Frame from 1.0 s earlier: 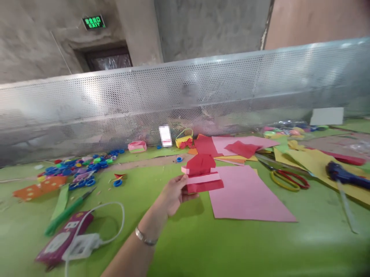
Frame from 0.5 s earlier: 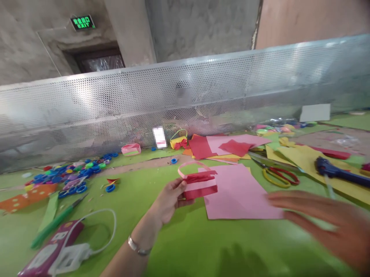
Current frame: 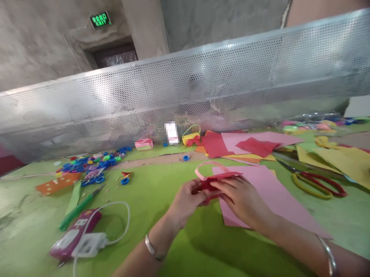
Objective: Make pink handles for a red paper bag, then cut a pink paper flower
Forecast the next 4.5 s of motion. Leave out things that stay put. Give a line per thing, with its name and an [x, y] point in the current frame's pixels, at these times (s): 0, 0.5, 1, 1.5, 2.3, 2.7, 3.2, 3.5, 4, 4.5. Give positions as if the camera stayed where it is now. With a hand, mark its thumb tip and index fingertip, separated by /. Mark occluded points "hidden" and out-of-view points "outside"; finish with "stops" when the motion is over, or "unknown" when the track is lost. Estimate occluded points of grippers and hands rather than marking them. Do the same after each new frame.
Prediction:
red paper bag with pink handle: [213, 185] [220, 184] [221, 182] [222, 184] [217, 179] [214, 184] [212, 194] [204, 190] [209, 209] [221, 209]
left hand: [214, 190]/[212, 182] [213, 198]/[216, 183] [215, 201]/[217, 183] [219, 201]/[225, 203] [207, 187]/[210, 183] [217, 197]/[216, 185] [207, 189]/[204, 183] [196, 177]/[200, 178] [214, 190]/[213, 189] [214, 212]/[204, 179]
right hand: [224, 190]/[211, 185] [223, 195]/[209, 181] [220, 189]/[216, 191] [220, 193]/[220, 198] [225, 186]/[222, 181] [222, 189]/[223, 186] [221, 200]/[209, 185] [219, 191]/[215, 185] [219, 192]/[222, 196] [225, 186]/[225, 188]

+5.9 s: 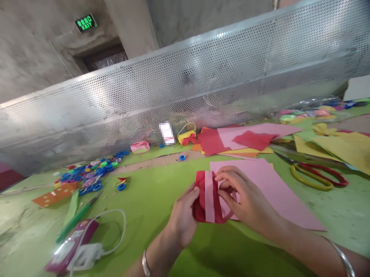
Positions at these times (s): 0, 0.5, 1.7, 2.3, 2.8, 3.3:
red paper bag with pink handle: [210, 197] [197, 187] [217, 168] [145, 185] [146, 181] [146, 181]
left hand: [203, 184]/[209, 183] [195, 185]/[194, 174] [206, 216]/[206, 213] [181, 203]/[185, 201] unknown
right hand: [224, 188]/[216, 185] [222, 179]/[221, 171] [221, 174]/[221, 167] [152, 181]/[154, 178] [207, 169]/[212, 179] [361, 255]/[330, 230]

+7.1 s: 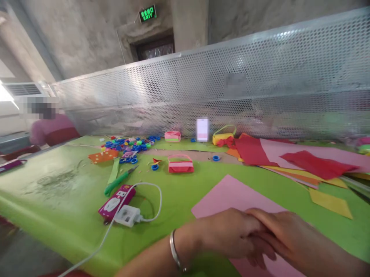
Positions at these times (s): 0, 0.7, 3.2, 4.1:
pink paper sheet: [240, 204] [240, 204] [256, 178] [257, 200]
left hand: [274, 258]/[286, 267] [207, 166]/[212, 164] [222, 174]/[216, 178] unknown
right hand: [253, 228]/[242, 229] [289, 176]/[272, 173] [298, 172]/[288, 165] [292, 194]/[289, 193]

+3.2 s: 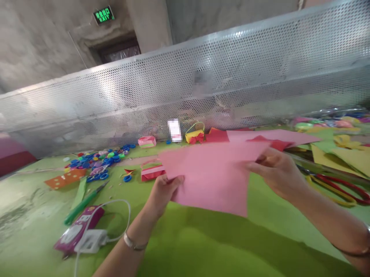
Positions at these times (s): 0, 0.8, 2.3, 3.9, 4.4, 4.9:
pink paper sheet: [213, 174] [218, 193] [204, 175] [208, 183] [209, 181] [212, 183]
right hand: [239, 162]/[236, 157] [243, 181]/[240, 181] [226, 181]/[234, 185] [235, 191]/[225, 197] [206, 190]/[206, 187] [224, 182]/[224, 175]

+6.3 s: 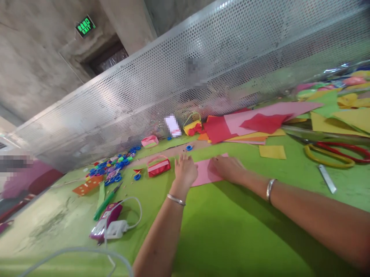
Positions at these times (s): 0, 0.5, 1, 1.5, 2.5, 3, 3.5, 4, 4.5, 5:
pink paper sheet: [205, 172] [212, 179] [217, 173] [221, 175] [213, 162] [217, 166] [226, 173] [221, 183] [221, 186] [227, 188]
left hand: [196, 167]/[193, 161] [204, 167]/[206, 170] [186, 158]/[186, 157] [186, 151]/[187, 151] [210, 168]/[208, 158] [212, 172]/[212, 158] unknown
right hand: [215, 172]/[216, 166] [211, 162]/[209, 162] [222, 160]/[229, 162] [234, 163]/[246, 166] [236, 169]/[223, 162] [232, 179]/[226, 184] [234, 187]/[238, 194] [228, 190]/[239, 199] [227, 191]/[234, 197] [230, 195]/[239, 199]

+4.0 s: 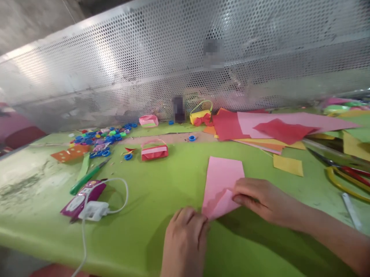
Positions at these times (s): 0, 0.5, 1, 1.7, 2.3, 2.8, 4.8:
pink paper sheet: [223, 185] [221, 187] [227, 191] [227, 190] [228, 189] [226, 189] [229, 193]
left hand: [204, 220]/[208, 224] [204, 222]/[205, 232] [204, 224]/[205, 233] [199, 231]/[207, 238] [199, 235]/[207, 241] [214, 233]/[221, 236] [195, 269]/[197, 238]
right hand: [232, 195]/[239, 206] [227, 195]/[233, 202] [229, 199]/[236, 205] [226, 197]/[240, 207] [224, 197]/[241, 207] [225, 193]/[233, 203] [263, 219]/[237, 215]

